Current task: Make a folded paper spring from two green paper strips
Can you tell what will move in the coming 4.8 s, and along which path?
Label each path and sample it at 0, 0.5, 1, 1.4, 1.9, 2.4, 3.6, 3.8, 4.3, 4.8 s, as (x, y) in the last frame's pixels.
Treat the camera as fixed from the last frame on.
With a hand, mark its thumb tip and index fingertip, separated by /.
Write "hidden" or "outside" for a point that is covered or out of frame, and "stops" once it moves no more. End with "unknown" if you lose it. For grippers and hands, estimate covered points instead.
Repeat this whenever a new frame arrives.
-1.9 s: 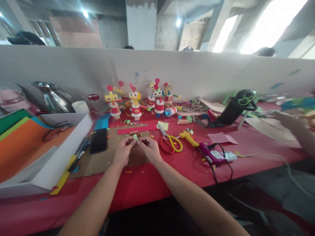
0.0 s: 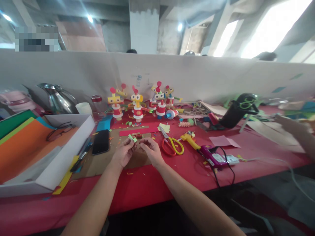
folded green paper spring: (133, 139) (137, 140) (140, 141) (140, 141) (133, 138) (130, 137) (129, 137) (129, 136) (130, 136) (131, 138)
red and yellow handled scissors: (169, 141) (169, 141) (169, 141) (169, 141) (169, 140) (169, 138) (152, 155) (153, 156) (152, 157) (167, 145)
left hand: (136, 140)/(135, 138) (140, 143)/(140, 140) (141, 144)/(141, 141) (142, 145)/(142, 141) (135, 142)/(134, 139) (130, 141)/(129, 138) stops
right hand: (141, 143)/(140, 142) (140, 144)/(140, 145) (142, 143)/(144, 145) (143, 143)/(144, 145) (172, 148)/(174, 143) (173, 148)/(173, 143) (155, 165)/(154, 151) (155, 165)/(154, 151) (155, 167)/(154, 153) (167, 150)/(171, 144)

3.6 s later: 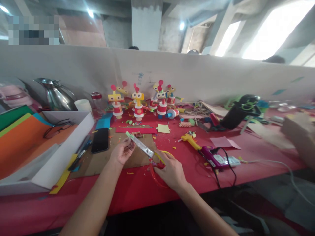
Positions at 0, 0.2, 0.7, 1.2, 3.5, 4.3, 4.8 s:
red and yellow handled scissors: (153, 155) (154, 156) (153, 157) (168, 145) stops
yellow hot glue gun: (190, 140) (190, 140) (190, 140) (190, 140) (156, 145) (153, 147) (154, 147)
right hand: (156, 165)/(155, 151) (155, 165)/(155, 151) (156, 167)/(155, 153) (168, 150)/(172, 144) (153, 153)/(152, 155) stops

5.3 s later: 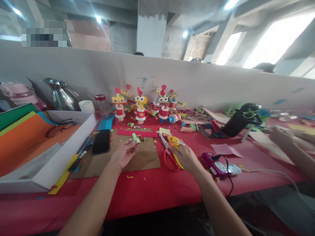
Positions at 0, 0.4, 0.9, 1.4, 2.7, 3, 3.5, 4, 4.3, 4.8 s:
folded green paper spring: (136, 138) (136, 138) (138, 138) (143, 142) (144, 145) (145, 146) (146, 147) stops
yellow hot glue gun: (174, 142) (181, 144) (188, 147) stops
left hand: (136, 142)/(135, 140) (136, 141)/(136, 139) (139, 142)/(138, 140) (145, 146)/(144, 144) (147, 147)/(146, 145) (147, 147)/(146, 146) (147, 146)/(145, 146) (145, 145)/(146, 147) (147, 148)/(144, 148) (147, 149)/(144, 147)
right hand: (171, 147)/(172, 148) (184, 147)/(182, 141) (142, 149)/(144, 144) (145, 149)/(145, 146) (148, 146)/(147, 146) (148, 147)/(148, 148) (148, 148)/(148, 148) (148, 147)/(148, 148) (147, 148)/(148, 149) (146, 150)/(147, 150)

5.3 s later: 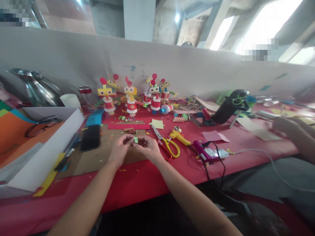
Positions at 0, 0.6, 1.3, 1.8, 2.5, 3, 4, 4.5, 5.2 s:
folded green paper spring: (136, 140) (137, 137) (135, 137) (134, 137) (134, 137) (133, 136) (127, 132) (130, 132) (131, 132)
red and yellow handled scissors: (164, 142) (164, 142) (164, 142) (164, 142) (164, 142) (164, 142) (161, 150) (153, 158) (150, 155)
left hand: (136, 139)/(134, 138) (137, 140)/(136, 134) (135, 138)/(135, 135) (136, 139)/(135, 136) (136, 139)/(135, 136) (133, 137)/(131, 134) (124, 136)/(123, 132) (128, 134)/(127, 132) (129, 135)/(128, 133)
right hand: (135, 145)/(135, 140) (137, 140)/(136, 136) (138, 140)/(137, 141) (137, 141)/(137, 137) (137, 141)/(135, 138) (151, 138)/(148, 137) (161, 163)/(160, 147) (153, 171)/(156, 152) (154, 165)/(152, 149)

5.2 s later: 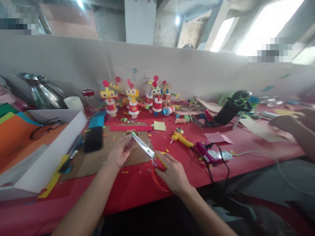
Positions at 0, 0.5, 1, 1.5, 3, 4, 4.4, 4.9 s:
red and yellow handled scissors: (154, 157) (163, 151) stops
yellow hot glue gun: (180, 138) (180, 138) (178, 136) (177, 129) (153, 154) (175, 141) (180, 144) (180, 144)
left hand: (131, 137)/(130, 135) (132, 139)/(131, 137) (132, 139)/(130, 135) (133, 139)/(131, 134) (134, 140)/(131, 135) (130, 139)/(130, 137) (124, 140)/(126, 138) (122, 146)/(129, 145)
right hand: (157, 168)/(154, 151) (164, 156)/(166, 151) (183, 141)/(181, 140) (175, 138)/(175, 139) (155, 159)/(152, 154) (176, 150)/(170, 141) (162, 167)/(153, 162) (161, 167)/(153, 164)

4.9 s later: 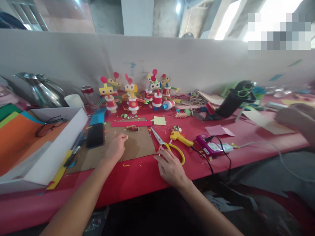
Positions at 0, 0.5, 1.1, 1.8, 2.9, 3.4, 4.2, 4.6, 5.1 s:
folded green paper spring: hidden hidden hidden hidden (125, 136) (125, 136) (125, 136) (123, 130) (129, 131)
left hand: (122, 142)/(129, 140) (123, 142)/(129, 143) (122, 144)/(128, 141) (124, 142)/(129, 140) (120, 139)/(122, 129) (123, 141)/(123, 127) (125, 139)/(127, 133) (125, 132)/(124, 129) (129, 135)/(131, 125)
right hand: (160, 160)/(153, 158) (169, 154)/(161, 149) (182, 139)/(180, 136) (145, 156)/(142, 157) (148, 151)/(142, 153) (148, 151)/(142, 152) (148, 151)/(143, 152) (148, 151)/(142, 153) (131, 141)/(130, 126)

